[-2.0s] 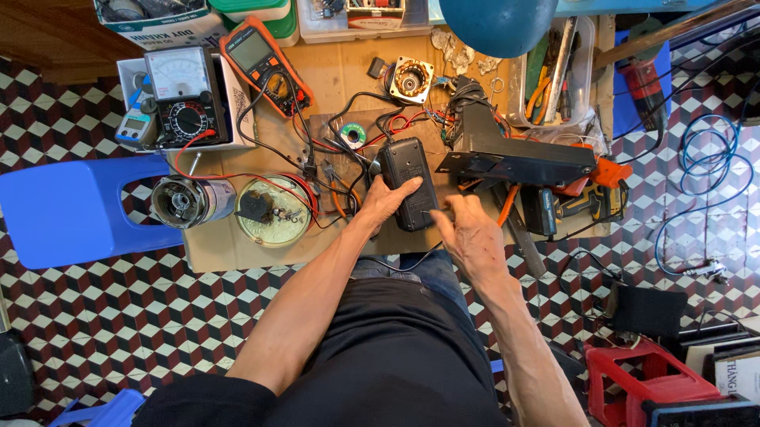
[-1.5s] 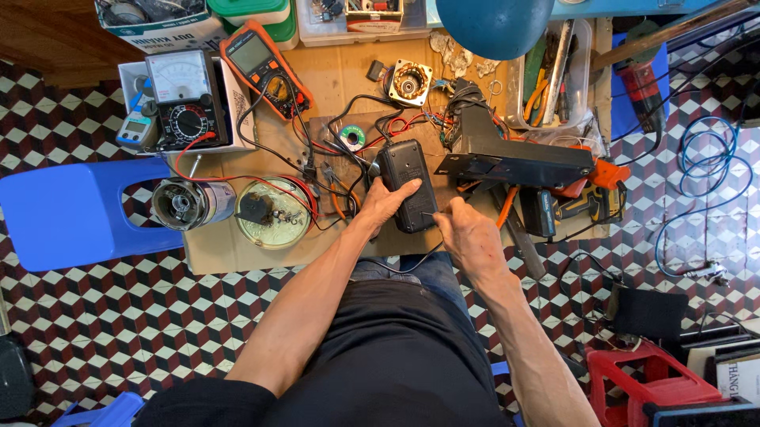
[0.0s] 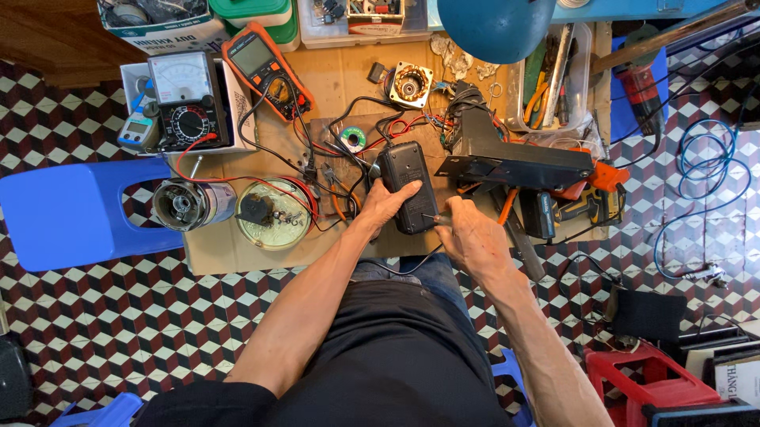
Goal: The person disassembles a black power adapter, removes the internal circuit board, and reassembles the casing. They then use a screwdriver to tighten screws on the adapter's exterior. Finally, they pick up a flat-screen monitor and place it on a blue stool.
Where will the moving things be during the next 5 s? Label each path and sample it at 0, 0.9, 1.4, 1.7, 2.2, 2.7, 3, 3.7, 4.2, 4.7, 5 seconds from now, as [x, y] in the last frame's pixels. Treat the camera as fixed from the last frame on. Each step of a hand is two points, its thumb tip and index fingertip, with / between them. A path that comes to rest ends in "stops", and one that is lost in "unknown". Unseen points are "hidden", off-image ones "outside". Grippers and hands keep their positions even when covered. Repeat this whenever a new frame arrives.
black power adapter with cords: [407, 187] [408, 188] [407, 188] [407, 188] [408, 188] [412, 187] [406, 186] [341, 229] [312, 223] [203, 224] [272, 162]
left hand: [426, 178]/[414, 176] [426, 179]/[410, 175] [426, 179]/[411, 175] [425, 178]/[407, 176] [427, 176]/[406, 174] [428, 176]/[414, 174] [416, 175]/[403, 171] [342, 220]/[373, 203] [307, 223]/[306, 194] [171, 236]/[195, 185] [241, 207]/[238, 138]
right hand: [439, 229]/[450, 213] [436, 219]/[445, 217] [432, 223]/[442, 217] [432, 219]/[441, 217] [436, 214]/[440, 223] [451, 210]/[453, 219] [593, 132]/[587, 133] [364, 180]/[337, 175] [291, 183]/[318, 147] [327, 119]/[305, 126] [327, 121]/[302, 100]

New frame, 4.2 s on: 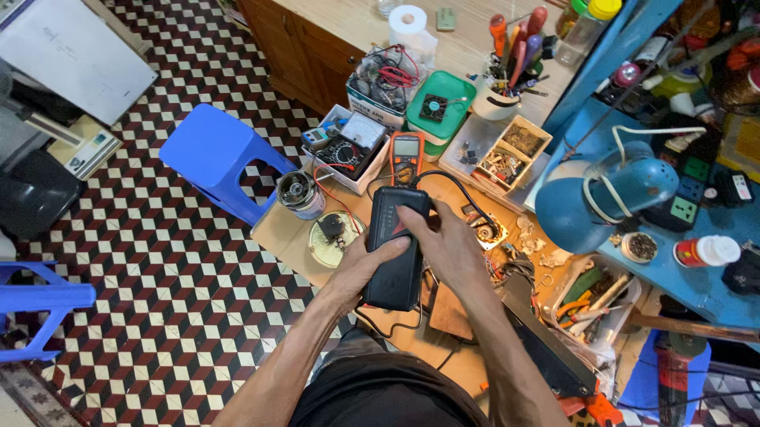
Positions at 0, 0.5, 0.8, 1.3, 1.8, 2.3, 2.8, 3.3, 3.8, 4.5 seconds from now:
black power adapter with cords: [397, 248] [361, 201] [411, 201] [384, 139] [282, 48] [366, 204] [387, 259] [336, 271] [377, 235] [400, 229]
left hand: [403, 241]/[404, 232] [356, 193]/[367, 183] [398, 203]/[406, 179] [347, 127]/[392, 124] outside [347, 181]/[388, 193] [357, 232]/[418, 231] [307, 249]/[361, 247] [366, 224]/[388, 214] [400, 228]/[416, 214]
right hand: [407, 218]/[429, 214] [454, 201]/[433, 199] [450, 204]/[443, 186] [439, 198]/[429, 186] [412, 210]/[411, 198] [416, 133]/[417, 129] [416, 141]/[416, 133] [416, 185]/[416, 188] [414, 179]/[413, 179] [433, 139]/[410, 156]

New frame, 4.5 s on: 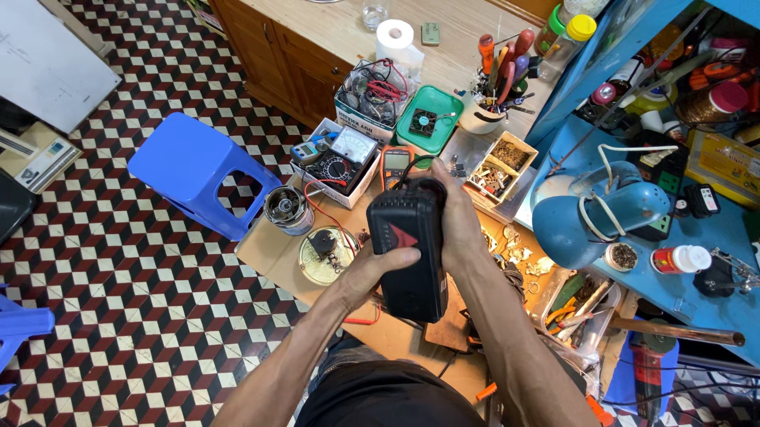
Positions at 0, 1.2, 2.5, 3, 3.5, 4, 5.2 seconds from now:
black power adapter with cords: [408, 253] [349, 252] [479, 290] outside outside outside [406, 286]
left hand: [412, 254]/[421, 237] [376, 265]/[358, 200] [470, 269]/[474, 271] [514, 376]/[538, 412] outside outside [412, 279]/[410, 260]
right hand: [440, 165]/[416, 181] [351, 218]/[352, 201] [475, 306]/[499, 295] outside outside outside [428, 298]/[438, 292]

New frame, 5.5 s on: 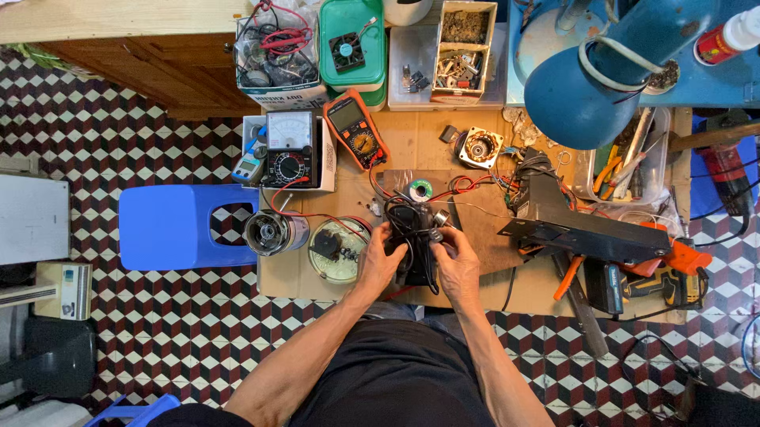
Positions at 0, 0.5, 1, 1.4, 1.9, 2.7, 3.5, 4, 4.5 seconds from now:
black power adapter with cords: [412, 243] [410, 237] [411, 242] [412, 240] [416, 240] [420, 241] [414, 241] [421, 250] [491, 252]
left hand: [411, 239]/[390, 214] [411, 235]/[413, 226] [410, 234]/[407, 226] [420, 246]/[416, 228] [418, 247]/[417, 239] [420, 252]/[424, 232] [424, 244]/[422, 230] [420, 248]/[422, 236] [469, 244]/[467, 235]
right hand: [433, 244]/[437, 231] [421, 258]/[420, 242] [423, 254]/[422, 242] [424, 252]/[431, 230] [426, 253]/[432, 242] [433, 258]/[443, 235] [423, 251]/[435, 242] [437, 258]/[433, 257] [494, 279]/[494, 270]

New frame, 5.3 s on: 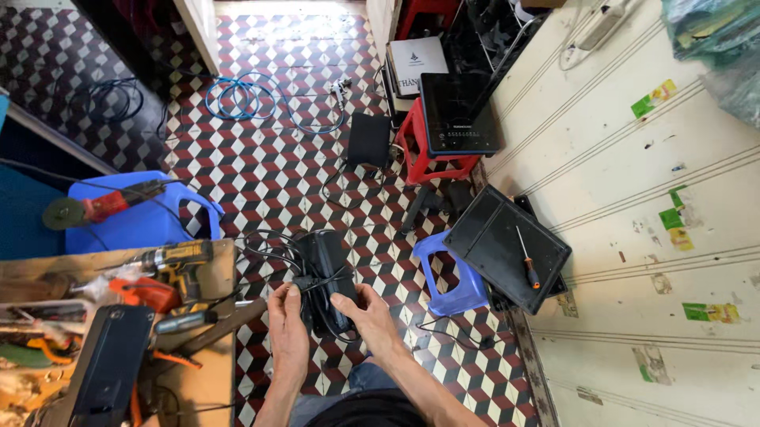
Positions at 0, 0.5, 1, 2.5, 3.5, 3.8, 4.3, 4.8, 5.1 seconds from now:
black power adapter with cords: [325, 282] [405, 231] [442, 155] [422, 73] [429, 100] [441, 136] [499, 227] [520, 258] [518, 254]
left hand: [290, 291]/[295, 287] [388, 203]/[388, 205] [418, 97]/[417, 105] outside/[427, 16] [454, 57]/[452, 66] [469, 92]/[466, 102] [545, 188]/[535, 196] [551, 215]/[548, 213] [477, 140]/[470, 146]
right hand: [338, 298]/[342, 291] [431, 209]/[417, 215] [454, 119]/[439, 119] [439, 19]/[439, 32] [451, 62]/[450, 85] [460, 88]/[466, 112] [519, 195]/[522, 210] [530, 234]/[538, 247] [503, 207]/[511, 217]

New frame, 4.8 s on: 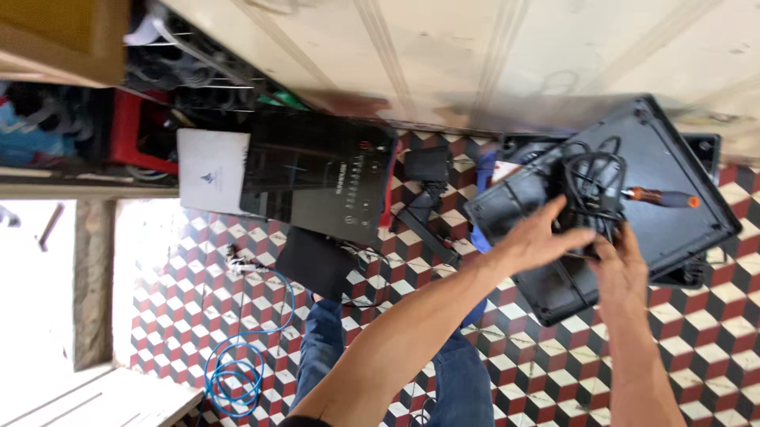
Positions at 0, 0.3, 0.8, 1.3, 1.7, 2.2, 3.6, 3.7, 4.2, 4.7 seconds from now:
black induction cooktop: [315, 176] [315, 176] [315, 176] [313, 189] [289, 285] outside outside outside outside outside
left hand: [614, 230]/[571, 180] [370, 241]/[373, 243] [214, 160]/[217, 163] [232, 157]/[241, 164] [213, 230]/[225, 231] [411, 414]/[436, 380] outside outside outside outside
right hand: [597, 230]/[618, 208] [523, 267]/[546, 254] [355, 188]/[371, 188] [345, 180]/[358, 190] [363, 359]/[359, 345] outside outside outside outside outside

